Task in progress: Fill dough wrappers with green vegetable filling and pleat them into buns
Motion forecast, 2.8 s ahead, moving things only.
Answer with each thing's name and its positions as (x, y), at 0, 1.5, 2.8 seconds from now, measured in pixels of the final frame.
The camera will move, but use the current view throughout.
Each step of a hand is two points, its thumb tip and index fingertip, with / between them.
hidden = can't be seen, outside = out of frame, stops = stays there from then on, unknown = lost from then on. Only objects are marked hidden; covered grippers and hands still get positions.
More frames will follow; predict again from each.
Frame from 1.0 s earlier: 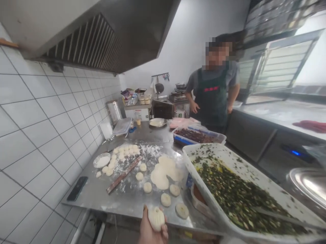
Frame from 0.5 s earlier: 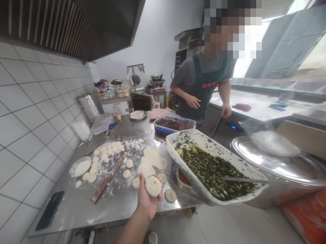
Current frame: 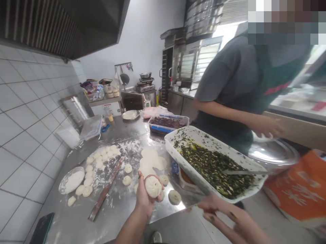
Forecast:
pleated white dough bun: (153, 186) (143, 171) (129, 154)
left hand: (143, 173)/(159, 179) (137, 159)/(149, 169) unknown
right hand: (209, 218)/(203, 212) (147, 166)/(148, 169) (132, 157)/(127, 150)

